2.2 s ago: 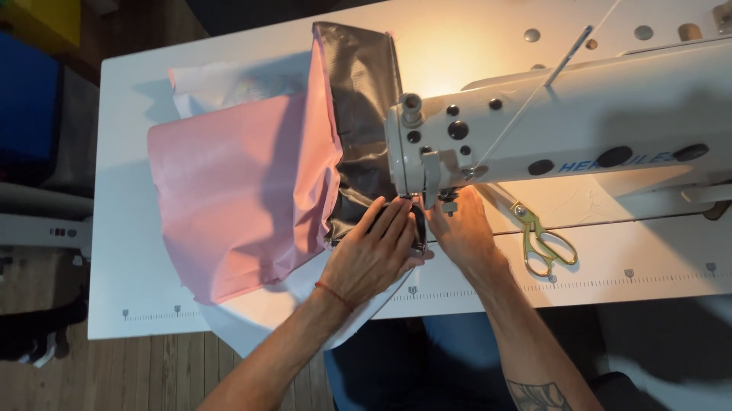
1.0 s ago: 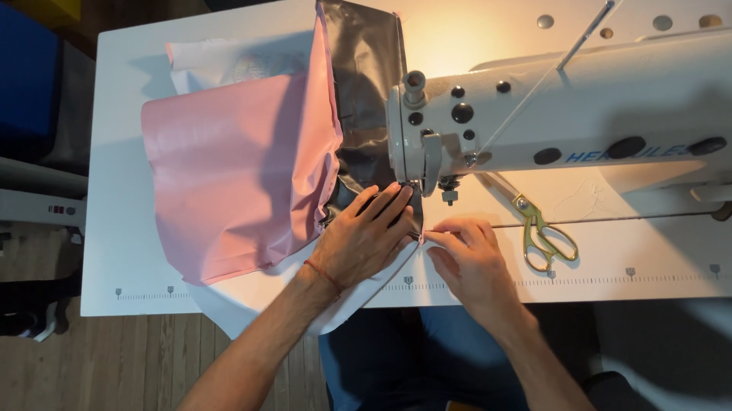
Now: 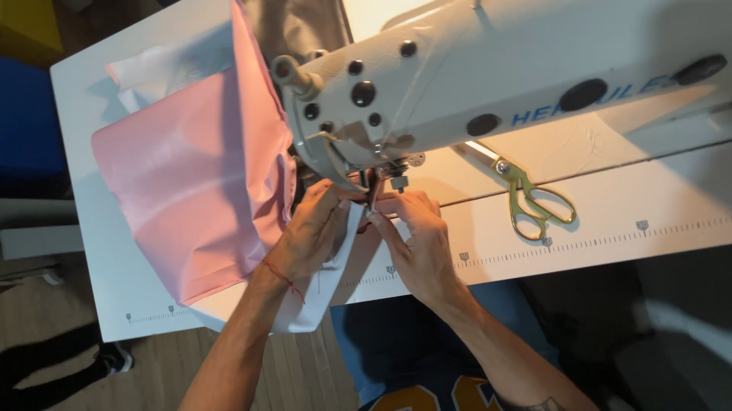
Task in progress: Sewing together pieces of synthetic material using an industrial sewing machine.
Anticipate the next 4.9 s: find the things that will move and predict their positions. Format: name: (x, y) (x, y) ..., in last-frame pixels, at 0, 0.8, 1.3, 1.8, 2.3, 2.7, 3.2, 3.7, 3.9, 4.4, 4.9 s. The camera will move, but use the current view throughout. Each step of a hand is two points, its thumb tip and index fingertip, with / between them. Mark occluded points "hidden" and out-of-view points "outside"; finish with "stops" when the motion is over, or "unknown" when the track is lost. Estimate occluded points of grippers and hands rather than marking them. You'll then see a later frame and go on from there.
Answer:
pink, black and white synthetic fabric piece: (238, 160) (229, 160) (226, 148) (225, 149) (228, 148) (231, 147) (231, 147) (232, 142) (229, 138) (229, 137) (222, 138)
left hand: (348, 202)/(364, 191) (369, 218)/(372, 203) (371, 224)/(367, 213) (380, 234)/(360, 189) (383, 242)/(364, 199) (384, 251)/(364, 202) (383, 253)/(366, 201) (388, 257)/(367, 201) (387, 258)/(366, 198) (385, 254)/(365, 193) (373, 222)/(359, 190)
right hand: (372, 218)/(375, 211) (392, 233)/(394, 222) (391, 229)/(382, 204) (386, 238)/(383, 188) (385, 246)/(380, 187) (390, 256)/(391, 186) (390, 259)/(389, 186) (389, 262)/(385, 181) (388, 263)/(386, 180) (389, 261)/(390, 178) (392, 247)/(393, 191)

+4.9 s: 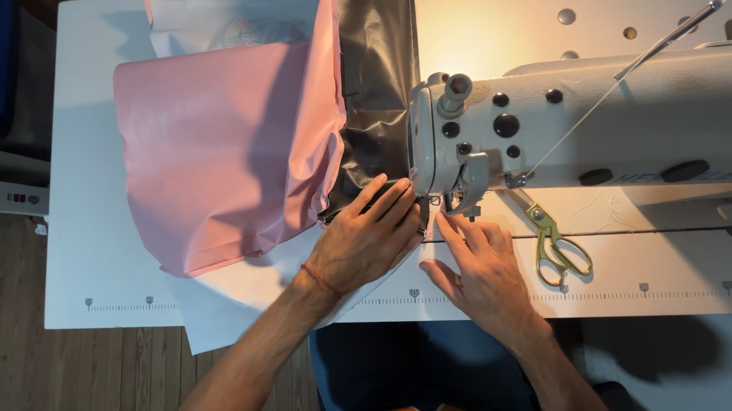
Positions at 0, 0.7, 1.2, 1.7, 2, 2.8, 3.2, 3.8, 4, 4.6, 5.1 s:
pink, black and white synthetic fabric piece: (280, 127) (289, 131) (287, 130) (285, 130) (284, 131) (292, 129) (288, 129) (286, 129) (289, 132) (288, 123) (292, 116)
left hand: (420, 242)/(412, 209) (428, 248)/(418, 215) (425, 240)/(419, 211) (419, 234)/(410, 213) (415, 233)/(412, 210) (421, 233)/(424, 214) (426, 239)/(425, 216) (428, 242)/(421, 223) (419, 236)/(418, 219) (414, 229)/(417, 215) (417, 220)/(420, 208)
right hand: (426, 270)/(441, 216) (432, 266)/(436, 220) (431, 260)/(430, 220) (428, 257)/(425, 218) (428, 257)/(426, 215) (441, 256)/(447, 220) (439, 258)/(439, 221) (441, 253)/(430, 217) (443, 250)/(433, 219) (437, 248)/(429, 217) (435, 246)/(431, 208)

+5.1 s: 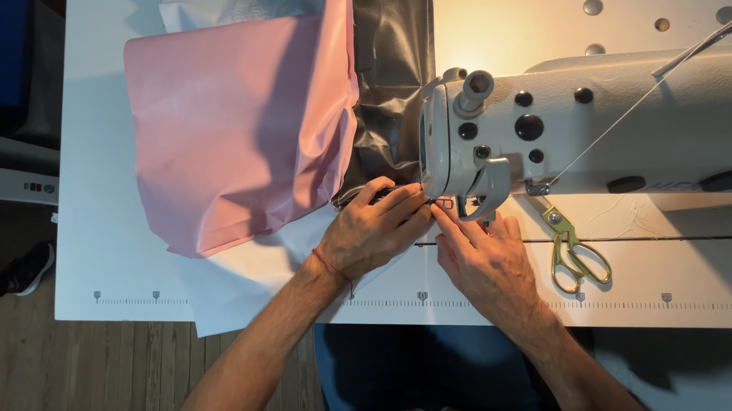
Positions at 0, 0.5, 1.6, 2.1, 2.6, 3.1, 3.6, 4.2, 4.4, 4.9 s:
pink, black and white synthetic fabric piece: (292, 110) (291, 103) (294, 95) (290, 104) (294, 98) (295, 96) (291, 96) (289, 92) stops
left hand: (422, 219)/(426, 207) (418, 212)/(419, 207) (426, 208)/(418, 199) (411, 194)/(416, 188) (428, 213)/(427, 206) (426, 212)/(430, 199) (431, 209)/(424, 204) (421, 202)/(422, 193) stops
right hand: (441, 246)/(437, 207) (437, 243)/(439, 201) (437, 240)/(442, 203) (440, 243)/(456, 214) (443, 239)/(446, 211) (444, 235)/(449, 216) (442, 237)/(438, 199) (439, 237)/(442, 207) (440, 238)/(456, 236) (439, 237)/(461, 241)

